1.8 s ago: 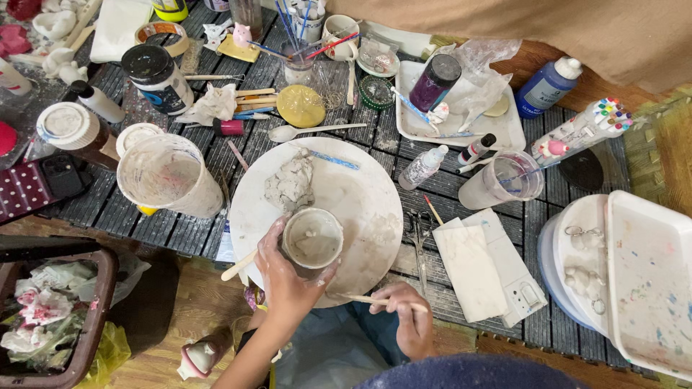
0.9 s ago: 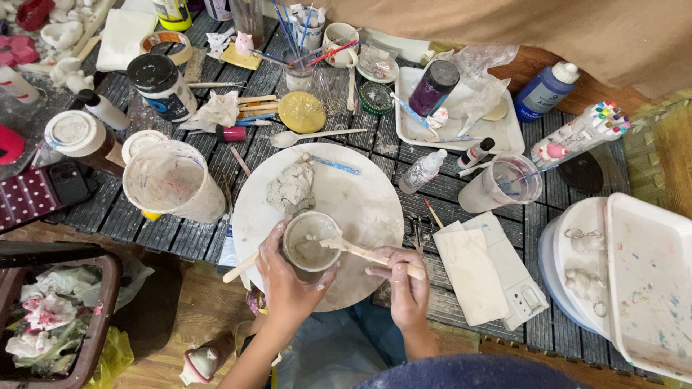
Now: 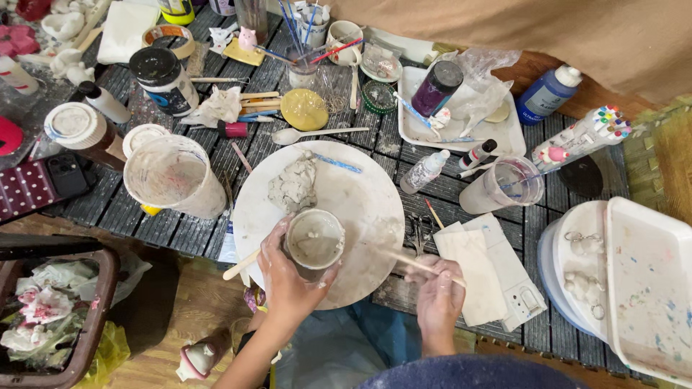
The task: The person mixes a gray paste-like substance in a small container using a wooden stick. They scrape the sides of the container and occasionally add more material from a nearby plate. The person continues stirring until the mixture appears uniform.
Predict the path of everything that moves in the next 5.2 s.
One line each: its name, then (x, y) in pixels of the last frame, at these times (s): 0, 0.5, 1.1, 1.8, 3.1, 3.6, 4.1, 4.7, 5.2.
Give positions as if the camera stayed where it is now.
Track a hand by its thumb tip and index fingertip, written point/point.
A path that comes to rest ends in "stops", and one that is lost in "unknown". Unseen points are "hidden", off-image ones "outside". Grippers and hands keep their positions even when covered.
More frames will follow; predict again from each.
small cup of gray paste: (315, 241) (315, 242) (313, 241) (320, 249) (321, 249) stops
wooden stirring stick: (416, 265) (378, 322) (406, 275) (399, 269) (411, 243) (400, 238) (378, 269) (385, 258) (386, 257)
left hand: (335, 264)/(285, 221) (335, 262)/(285, 220) (333, 264)/(283, 222) (338, 274)/(291, 224) (338, 274)/(294, 226) (338, 274)/(294, 227) (338, 273)/(294, 227) (339, 274)/(296, 228) (339, 278)/(299, 233)
right hand: (445, 270)/(432, 270) (403, 325)/(388, 318) (431, 283)/(421, 281) (425, 279)/(416, 275) (447, 245)/(438, 234) (446, 248)/(430, 242) (433, 263)/(414, 264) (427, 259)/(411, 258) (418, 270)/(396, 268)

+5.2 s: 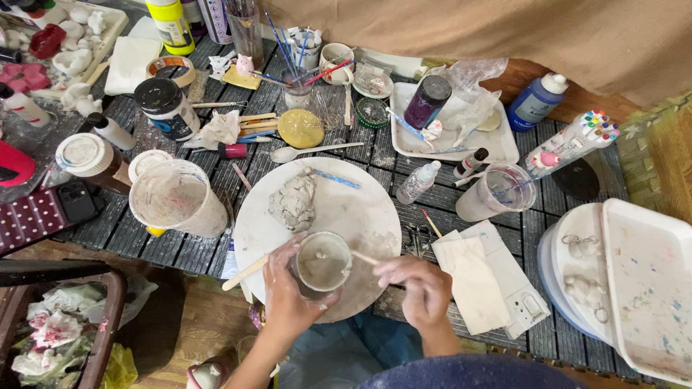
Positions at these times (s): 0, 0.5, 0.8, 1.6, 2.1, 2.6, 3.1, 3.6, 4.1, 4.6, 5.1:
wooden stirring stick: (381, 265) (362, 268) (374, 255) (379, 262) (372, 288) (370, 281) (364, 283) (363, 284) (357, 280) (375, 270) (382, 275)
left hand: (337, 288)/(297, 245) (337, 294)/(308, 251) (340, 291)/(312, 255) (340, 292)/(307, 251) (339, 297)/(306, 250) (339, 295)/(305, 248) (341, 293)/(300, 246) stops
right hand: (411, 277)/(391, 276) (363, 268)/(377, 260) (380, 235)/(373, 254) (403, 263)/(392, 261) (392, 290)/(378, 290) (380, 281)/(366, 280) (383, 286)/(372, 290) (369, 285)/(369, 287) (371, 280)/(361, 277) (409, 269)/(393, 270) (421, 280)/(405, 276)

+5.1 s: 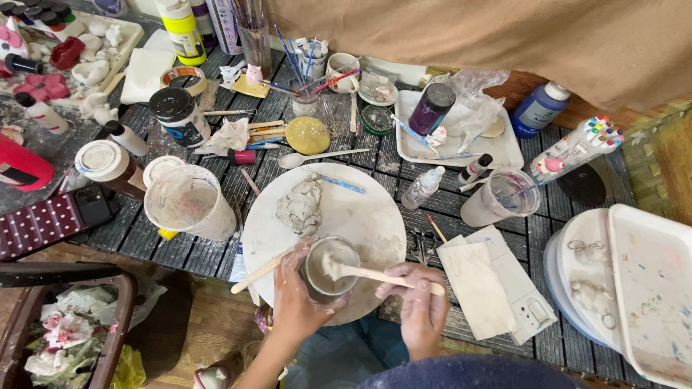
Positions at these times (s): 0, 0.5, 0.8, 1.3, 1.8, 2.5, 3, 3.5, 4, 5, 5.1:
small cup of gray paste: (331, 268) (326, 268) (329, 268) (332, 267) (339, 271) (374, 281) stops
wooden stirring stick: (386, 278) (379, 270) (360, 282) (362, 278) (376, 272) (378, 274) (377, 271) (380, 270) (378, 272) (385, 272) (399, 266)
flat wooden modeling tool: (265, 268) (265, 268) (265, 268) (265, 268) (265, 268) (265, 268) (265, 268) (265, 268) (265, 268) (303, 291) (308, 298)
lump of gray clay: (299, 206) (299, 206) (299, 206) (299, 206) (299, 206) (310, 195) (310, 198) (302, 203) (316, 196) (298, 217) (298, 217)
left hand: (346, 294)/(304, 249) (346, 291)/(306, 247) (346, 292)/(304, 246) (346, 291)/(305, 247) (348, 299)/(308, 248) (327, 213)/(326, 175) (320, 207)/(317, 190) (318, 236)/(307, 174) (315, 213)/(320, 180) (302, 309)/(294, 284) (292, 314)/(289, 285)
right hand: (424, 283)/(409, 279) (403, 283)/(393, 276) (373, 286)/(365, 288) (371, 282)/(366, 283) (385, 268)/(374, 267) (394, 264)/(383, 267) (394, 264)/(380, 266) (398, 266)/(386, 269) (396, 268)/(384, 269) (402, 270)/(394, 274) (414, 259)/(400, 265)

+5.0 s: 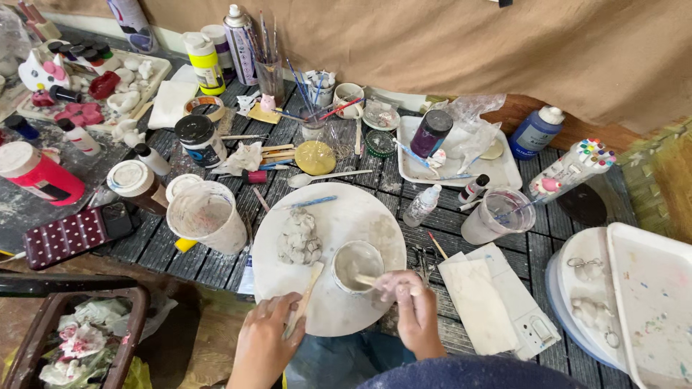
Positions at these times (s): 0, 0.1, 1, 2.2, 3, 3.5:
wooden stirring stick: (384, 285) (398, 280) (395, 287) (396, 299) (381, 291) (390, 292)
flat wooden modeling tool: (304, 299) (309, 306) (277, 244) stops
left hand: (303, 319)/(297, 295) (295, 325)/(292, 296) (253, 276)/(229, 266) (358, 312)/(322, 257) (355, 315)/(316, 260) (357, 318)/(326, 264)
right hand: (401, 283)/(393, 288) (413, 273)/(400, 279) (414, 290)/(400, 294) (417, 304)/(409, 295) (389, 299)/(388, 292) (404, 288)/(396, 290)

